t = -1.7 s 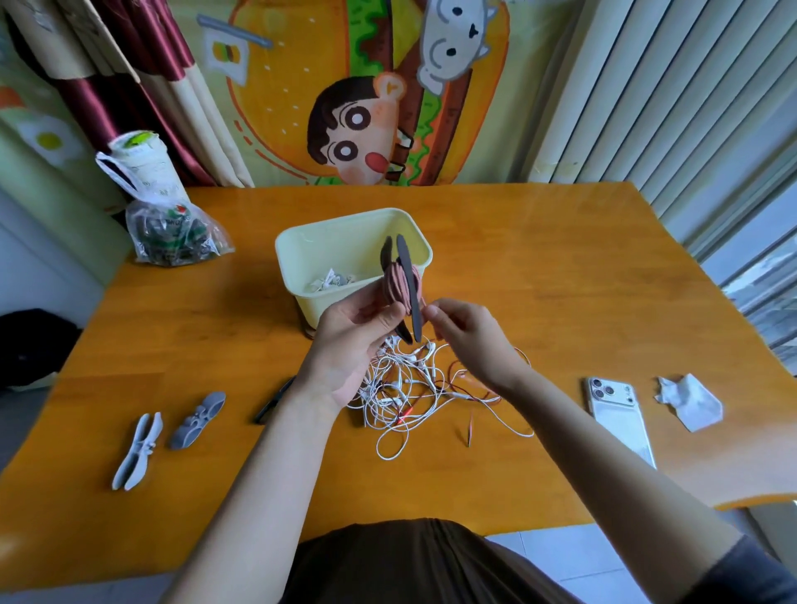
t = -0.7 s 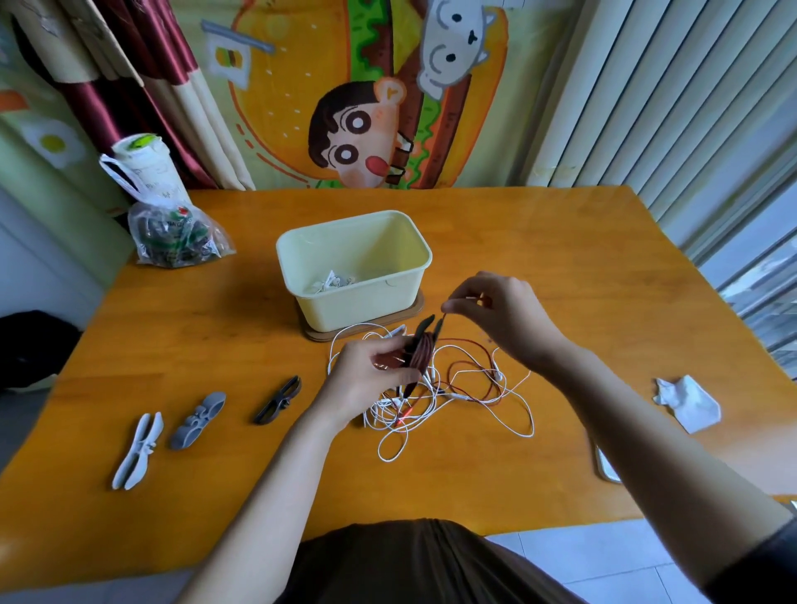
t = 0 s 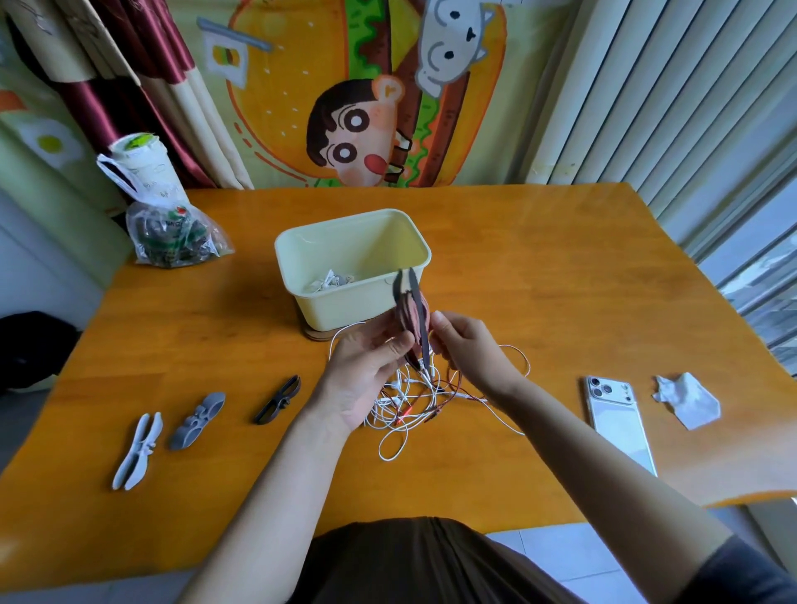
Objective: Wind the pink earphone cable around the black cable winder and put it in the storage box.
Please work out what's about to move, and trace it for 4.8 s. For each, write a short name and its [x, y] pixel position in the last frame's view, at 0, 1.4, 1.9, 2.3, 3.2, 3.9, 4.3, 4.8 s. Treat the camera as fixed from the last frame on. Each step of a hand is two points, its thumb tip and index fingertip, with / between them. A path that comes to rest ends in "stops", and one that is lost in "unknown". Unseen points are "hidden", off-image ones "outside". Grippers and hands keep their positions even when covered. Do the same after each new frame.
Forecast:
black cable winder with pink earphone cable: [413, 318] [418, 356] [426, 375] [429, 341] [410, 355] [412, 361] [405, 341] [409, 351]
left hand: [424, 335]/[427, 305] [418, 374]/[426, 337] [422, 395]/[436, 360] [404, 337]/[378, 298] [404, 344]/[418, 349] [408, 362]/[414, 348] [400, 344]/[412, 328] [399, 337]/[415, 335]
right hand: [429, 311]/[434, 346] [429, 335]/[429, 337] [428, 356]/[437, 364] [447, 328]/[446, 340] [420, 347]/[427, 344] [432, 354]/[428, 363] [424, 341]/[421, 345] [421, 352]/[418, 347]

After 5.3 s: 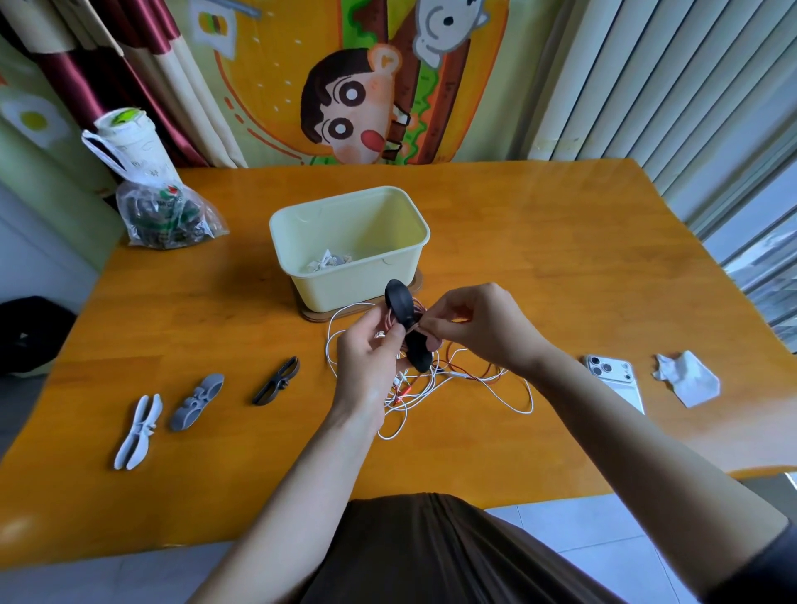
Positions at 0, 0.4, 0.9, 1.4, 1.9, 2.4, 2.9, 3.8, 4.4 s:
black cable winder with pink earphone cable: [408, 325] [420, 323] [415, 327] [412, 325] [403, 330] [411, 336] [409, 339] [404, 349] [405, 345]
left hand: [400, 324]/[415, 302] [412, 317]/[429, 297] [402, 324]/[421, 306] [400, 327]/[414, 301] [395, 323]/[408, 308] [402, 330]/[420, 315] [397, 329]/[410, 308] [390, 347]/[397, 326] [392, 333]/[402, 324]
right hand: [427, 324]/[424, 331] [433, 323]/[438, 332] [429, 325]/[433, 331] [429, 329]/[431, 339] [419, 333]/[416, 333] [424, 340]/[427, 345] [419, 343]/[419, 349] [419, 347]/[423, 356] [419, 342]/[418, 349]

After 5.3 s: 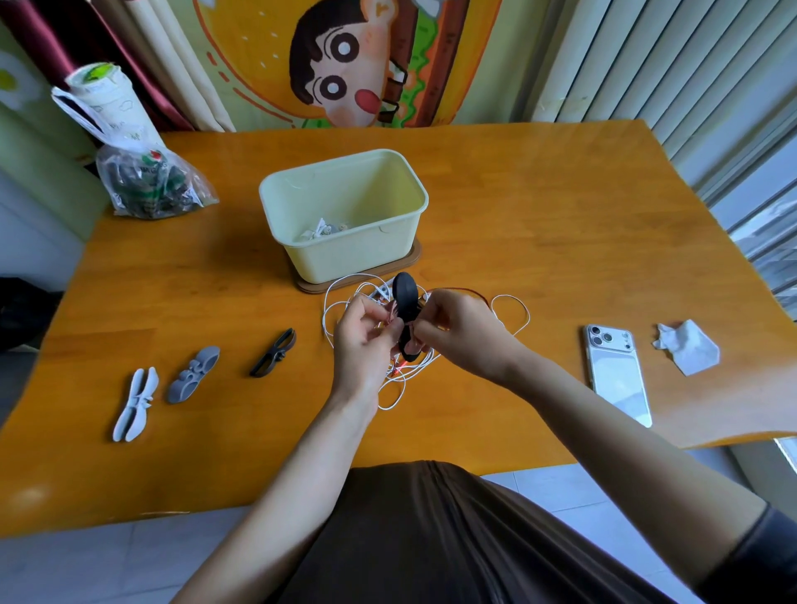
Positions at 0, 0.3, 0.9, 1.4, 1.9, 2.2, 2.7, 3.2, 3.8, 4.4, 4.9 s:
black cable winder with pink earphone cable: [407, 316] [408, 315] [402, 307] [402, 302] [402, 308] [409, 317] [396, 315] [381, 294] [359, 225] [370, 242] [375, 252]
left hand: [397, 321]/[388, 322] [400, 308]/[396, 312] [404, 303]/[390, 313] [395, 304]/[379, 313] [395, 311]/[384, 301] [401, 313]/[403, 286] [387, 315]/[393, 301] [376, 303]/[376, 293] [354, 232]/[343, 221] [364, 244]/[361, 233] [381, 264]/[385, 244]
right hand: [418, 323]/[423, 329] [423, 320]/[426, 323] [408, 309]/[409, 306] [421, 305]/[420, 299] [418, 305]/[425, 306] [421, 315]/[430, 316] [427, 290]/[426, 272] [391, 314]/[404, 300] [371, 246]/[383, 236] [382, 229]/[382, 226] [384, 241]/[383, 245]

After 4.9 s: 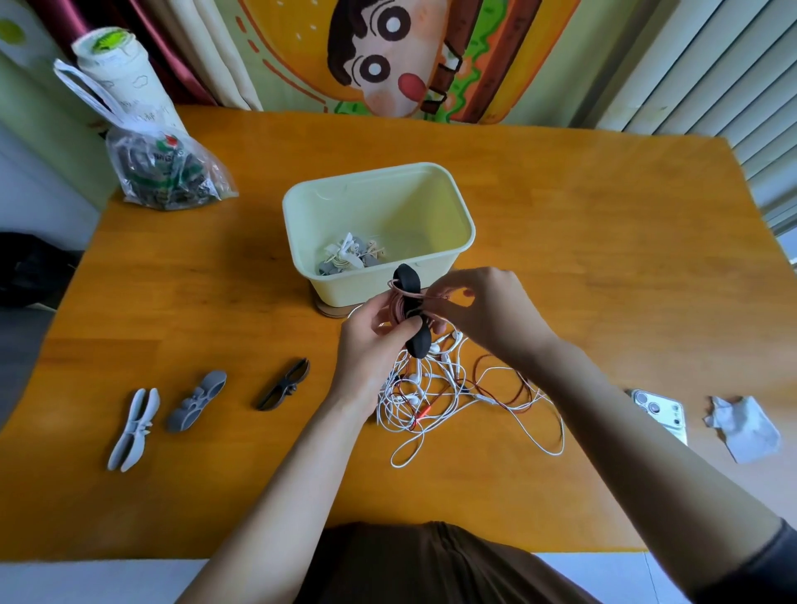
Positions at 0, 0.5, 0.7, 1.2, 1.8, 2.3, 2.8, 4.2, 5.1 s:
black cable winder with pink earphone cable: [411, 309] [416, 310] [418, 309] [414, 314] [415, 320] [415, 323] [419, 327] [427, 338] [435, 343]
left hand: [416, 323]/[424, 299] [419, 313]/[426, 296] [419, 301]/[431, 293] [404, 304]/[428, 299] [400, 311]/[422, 292] [400, 315]/[425, 302] [407, 317]/[429, 302] [414, 326]/[427, 309] [422, 335]/[428, 314]
right hand: [423, 298]/[422, 301] [437, 309]/[402, 295] [432, 303]/[421, 285] [431, 311]/[429, 310] [431, 318]/[437, 315] [436, 307]/[439, 312] [436, 313]/[442, 312] [449, 319]/[460, 342] [444, 322]/[443, 306]

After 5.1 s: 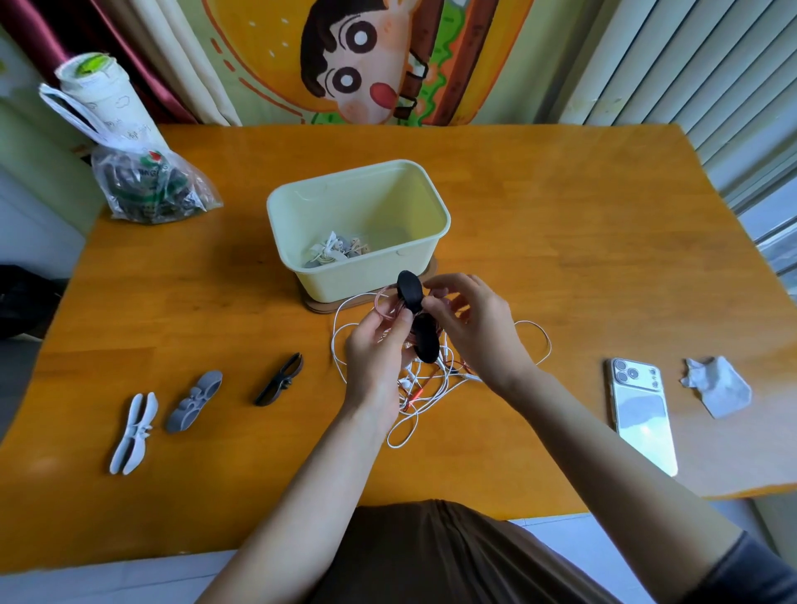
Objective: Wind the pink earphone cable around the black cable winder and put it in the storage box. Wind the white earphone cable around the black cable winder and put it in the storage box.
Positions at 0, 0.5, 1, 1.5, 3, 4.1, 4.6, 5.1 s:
black cable winder with pink earphone cable: [417, 316] [414, 316] [392, 281] [372, 201] [365, 239] stops
tangled white earphone cable: [421, 382] [421, 382] [421, 382] [421, 382] [407, 379] [403, 378] [410, 373] [407, 382]
left hand: [405, 312]/[410, 293] [404, 318]/[404, 293] [380, 286]/[386, 277] [332, 262]/[334, 253] [383, 365]/[380, 351] [360, 342]/[368, 347] [346, 355]/[343, 347] [351, 367]/[356, 363]
right hand: [425, 297]/[423, 283] [422, 297]/[426, 295] [400, 308]/[409, 293] [382, 218]/[395, 199] [395, 345]/[398, 334] [401, 368]/[401, 363] [456, 344]/[435, 337] [396, 292]/[389, 292]

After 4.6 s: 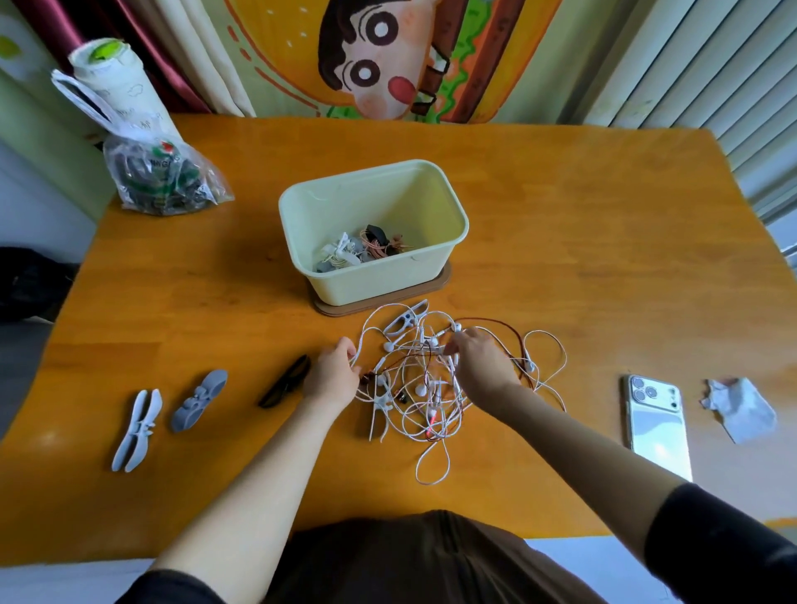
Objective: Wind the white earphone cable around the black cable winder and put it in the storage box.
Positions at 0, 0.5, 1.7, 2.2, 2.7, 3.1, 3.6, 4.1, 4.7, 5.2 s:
tangled white earphone cable: [417, 377] [413, 383] [419, 377] [432, 363] [447, 343] [427, 320] [429, 321] [440, 311] [437, 304] [433, 318]
left hand: [353, 360]/[351, 351] [359, 372]/[364, 368] [390, 306]/[374, 295] [428, 268]/[441, 278] [393, 283]/[407, 307] [439, 190]/[461, 232] [452, 221]/[463, 227] [425, 321]/[435, 346] [462, 245]/[490, 265] [427, 258]/[447, 279]
right hand: [468, 355]/[446, 345] [408, 298]/[400, 297] [413, 327]/[412, 325] [439, 298]/[441, 269] [552, 144]/[528, 176] [508, 208]/[495, 207] [459, 216]/[460, 250] [642, 88]/[604, 118] [439, 281]/[449, 296] [435, 308]/[438, 303]

